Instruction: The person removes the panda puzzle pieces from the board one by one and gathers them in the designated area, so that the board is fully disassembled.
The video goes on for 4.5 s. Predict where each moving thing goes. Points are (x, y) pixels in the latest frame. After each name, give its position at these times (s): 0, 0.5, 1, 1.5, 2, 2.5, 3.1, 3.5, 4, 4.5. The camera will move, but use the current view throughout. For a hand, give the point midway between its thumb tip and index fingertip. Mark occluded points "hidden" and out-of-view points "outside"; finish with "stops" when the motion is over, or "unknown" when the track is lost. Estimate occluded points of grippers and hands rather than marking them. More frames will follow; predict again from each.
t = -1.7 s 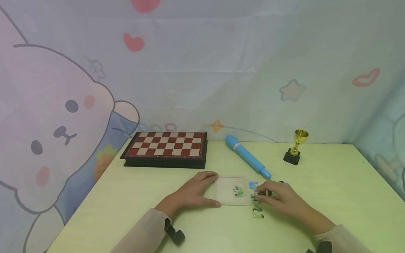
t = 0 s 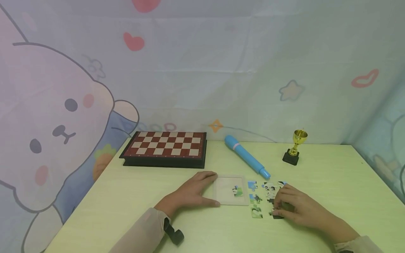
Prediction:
right hand: (268, 206) (268, 205) (264, 199) (236, 195) (231, 188) (234, 188) (235, 188) (234, 187) (233, 188) (235, 184)

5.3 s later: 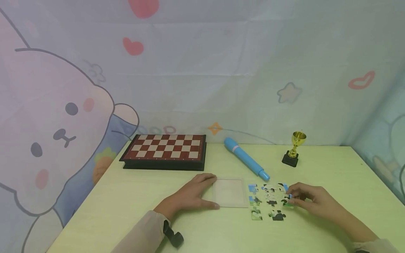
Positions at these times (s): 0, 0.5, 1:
green and white panda puzzle piece: (289, 200) (295, 214) (295, 217)
right hand: (281, 193) (286, 205) (285, 205)

